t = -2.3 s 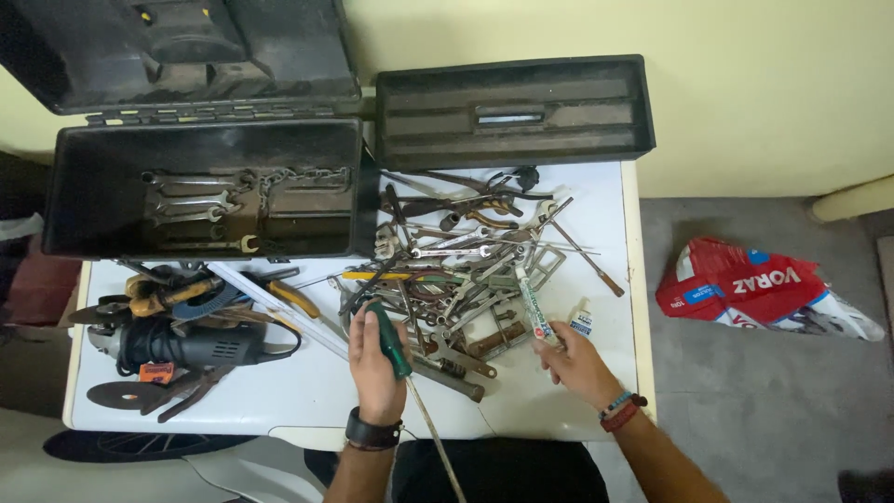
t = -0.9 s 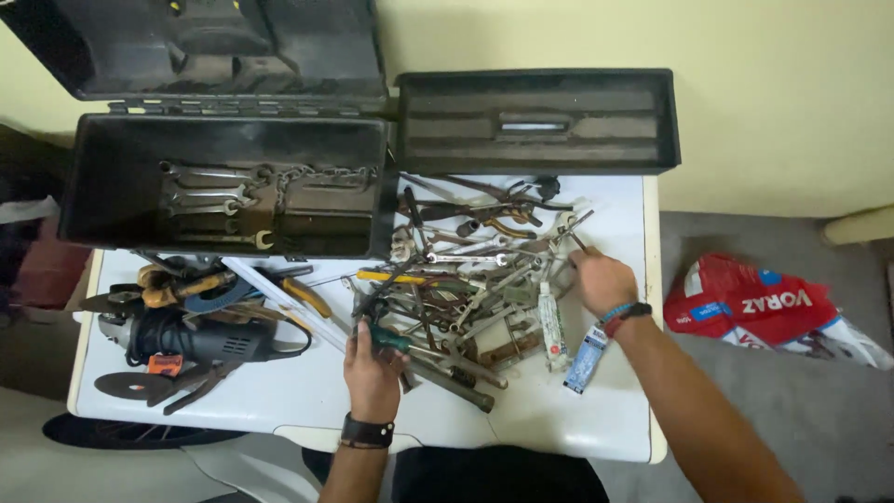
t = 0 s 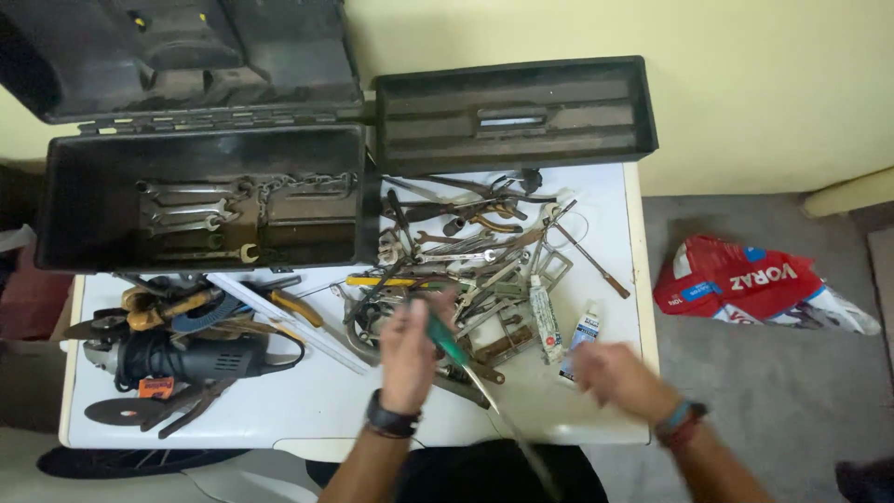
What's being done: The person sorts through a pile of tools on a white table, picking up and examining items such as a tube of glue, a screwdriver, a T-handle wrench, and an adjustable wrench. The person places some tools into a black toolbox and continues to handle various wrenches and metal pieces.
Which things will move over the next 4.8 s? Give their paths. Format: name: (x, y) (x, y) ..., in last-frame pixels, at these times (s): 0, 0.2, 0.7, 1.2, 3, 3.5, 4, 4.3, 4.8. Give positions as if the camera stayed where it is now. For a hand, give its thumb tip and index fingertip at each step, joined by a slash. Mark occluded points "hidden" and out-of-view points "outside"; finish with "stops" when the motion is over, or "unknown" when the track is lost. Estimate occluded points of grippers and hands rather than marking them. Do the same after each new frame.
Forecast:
green-handled screwdriver: (458, 358) (527, 362) (503, 370) (494, 360) (395, 350) (437, 329) (453, 289) (454, 278) (456, 256)
long thin metal rod: (514, 433) (546, 411) hidden hidden (722, 351) (676, 255) (640, 231) (592, 228) (525, 230)
left hand: (422, 293)/(438, 293) (506, 295)/(518, 296) (528, 313)/(545, 318) (512, 295)/(543, 314) (388, 306)/(401, 278) (412, 275)/(412, 261) (401, 285)/(398, 282) (414, 288)/(399, 279) (408, 300)/(388, 287)
right hand: (579, 369)/(571, 378) (547, 377)/(536, 397) (666, 352)/(657, 345) outside (768, 311)/(734, 336) (820, 296)/(801, 269) (758, 268)/(752, 263) (700, 253)/(693, 251) (639, 244)/(633, 242)

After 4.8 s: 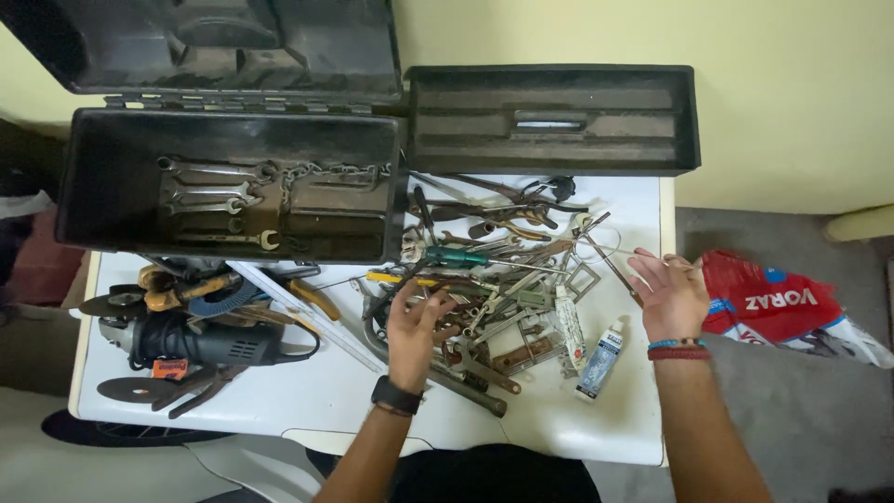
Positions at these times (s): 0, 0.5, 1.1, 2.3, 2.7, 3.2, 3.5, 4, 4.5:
white glue tube with green print: (570, 327) (570, 327) (571, 300) (527, 265) stops
hand saw with yellow and green blade: (458, 286) (458, 286) (458, 286) (458, 286) (492, 291) (543, 329) (376, 396) (357, 373) (234, 369)
left hand: (435, 300)/(412, 283) (419, 334)/(403, 313) (429, 373)/(428, 359) (490, 316)/(483, 301) (481, 353)/(469, 332) (537, 415)/(526, 396) (588, 455)/(530, 360) (526, 450)/(485, 374) (378, 434)/(340, 386)
right hand: (674, 259)/(669, 257) (611, 295)/(611, 286) (563, 317)/(582, 292) (564, 298)/(559, 295) (581, 308)/(582, 308) (699, 353)/(695, 354) (551, 411)/(557, 409) (472, 448)/(453, 440) (423, 465)/(405, 408)

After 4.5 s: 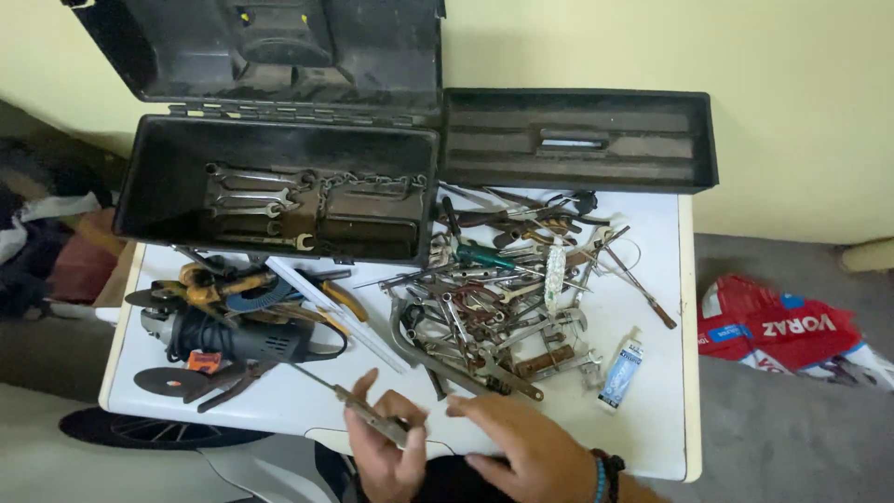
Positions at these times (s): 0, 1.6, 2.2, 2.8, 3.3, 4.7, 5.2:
hand saw with yellow and green blade: (284, 359) (289, 335) (259, 321) (381, 337) (404, 334) (206, 298) (182, 277)
left hand: (422, 424)/(384, 378) (345, 453)/(318, 429) (321, 430)/(321, 456) (346, 438)/(339, 457) (380, 441)/(361, 468) (250, 405)/(247, 443) (267, 445)/(265, 466)
right hand: (465, 458)/(447, 402) (584, 407)/(566, 393) (548, 406)/(534, 392) (507, 415)/(496, 401) (546, 416)/(532, 401) (515, 392)/(504, 380) (519, 389)/(507, 378)

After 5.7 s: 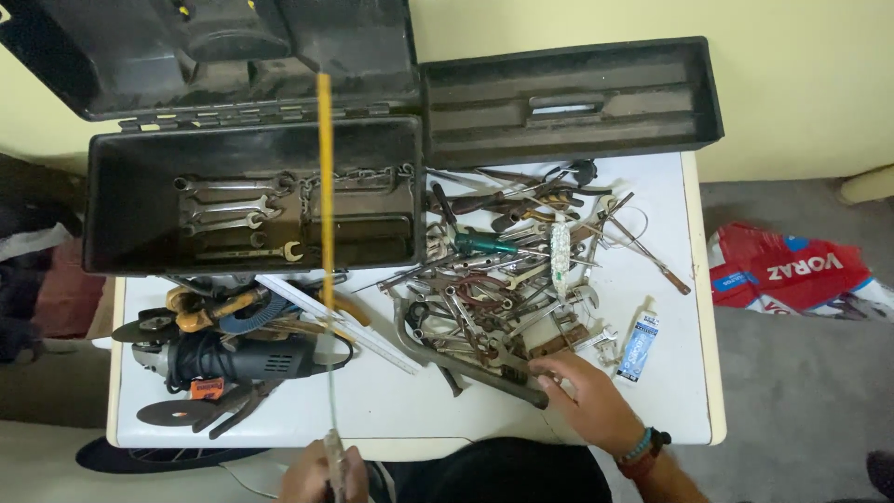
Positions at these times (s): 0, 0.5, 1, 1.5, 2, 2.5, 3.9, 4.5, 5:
hand saw with yellow and green blade: (330, 314) (465, 335) (426, 308) (355, 305) (480, 349) (579, 417) (313, 333) (322, 327) (366, 319)
left hand: (362, 461)/(352, 490) (429, 462)/(418, 479) (410, 440)/(404, 464) (378, 440)/(375, 454) (436, 463)/(423, 488) (471, 490)/outside (291, 472)/outside (302, 468)/(308, 494) (337, 428)/(345, 458)
right hand: (541, 378)/(530, 365) (552, 376)/(543, 362) (561, 381)/(551, 367) (545, 373)/(537, 360) (529, 393)/(522, 380) (609, 391)/(608, 377) (579, 367)/(577, 360) stops

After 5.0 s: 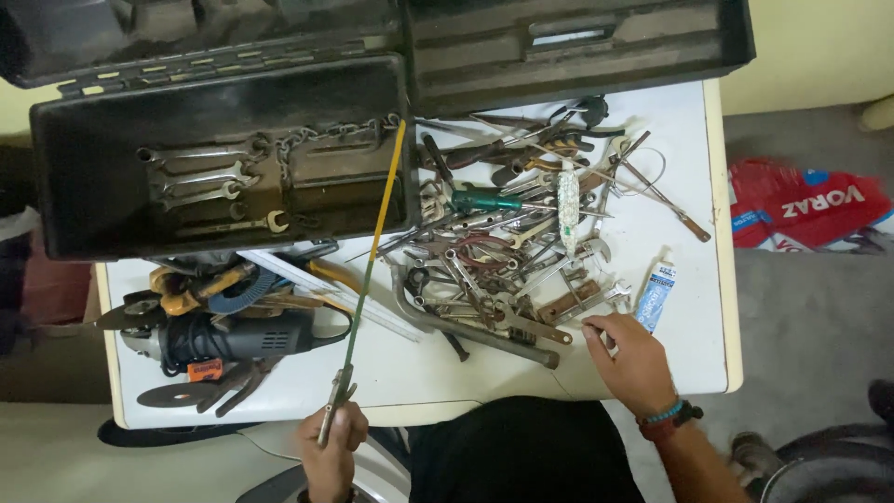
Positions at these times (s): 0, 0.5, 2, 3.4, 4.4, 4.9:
hand saw with yellow and green blade: (363, 291) (362, 258) (407, 339) (658, 166) (674, 218) (623, 225)
left hand: (342, 405)/(354, 433) (348, 375)/(362, 397) (376, 422)/(396, 433) (515, 323)/(497, 300) (593, 377)/(602, 328) (583, 393)/(579, 364)
right hand: (586, 331)/(584, 323) (579, 338)/(575, 335) (619, 336)/(584, 329) (656, 275)/(649, 275) (633, 327)/(588, 298) (581, 362)/(559, 325)

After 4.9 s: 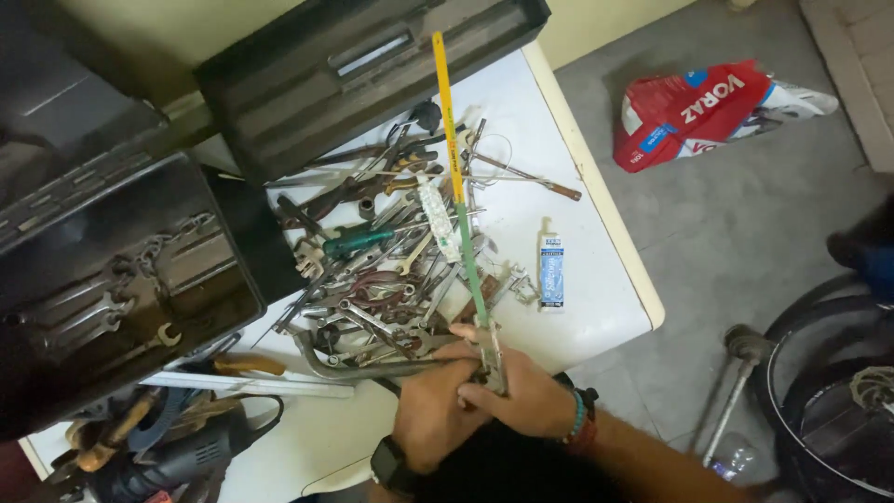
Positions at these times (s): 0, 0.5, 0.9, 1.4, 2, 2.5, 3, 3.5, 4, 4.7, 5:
hand saw with yellow and green blade: (465, 231) (380, 274) (381, 276) (363, 274) stops
T-handle socket wrench: (520, 173) (520, 173) (520, 173) (516, 172) (537, 178) (573, 185) (602, 169) (541, 299) (580, 342) (557, 367) (478, 364)
left hand: (495, 398)/(485, 371) (452, 389)/(442, 352) (422, 365)/(429, 367) (401, 349)/(403, 352) (391, 352)/(382, 347) (382, 351)/(373, 348) (387, 342)/(382, 333) (548, 359)/(568, 351) (575, 396)/(567, 393) (556, 421)/(552, 427) (488, 417)/(497, 409)
right hand: (458, 385)/(441, 348) (453, 345)/(453, 347) (447, 379)/(446, 342) (557, 196)/(559, 180) (577, 205)/(576, 198) (612, 223)/(616, 212) (631, 232)/(639, 235) (568, 364)/(544, 392) (604, 355)/(571, 337) (711, 400)/(601, 391) (863, 420)/(694, 461)

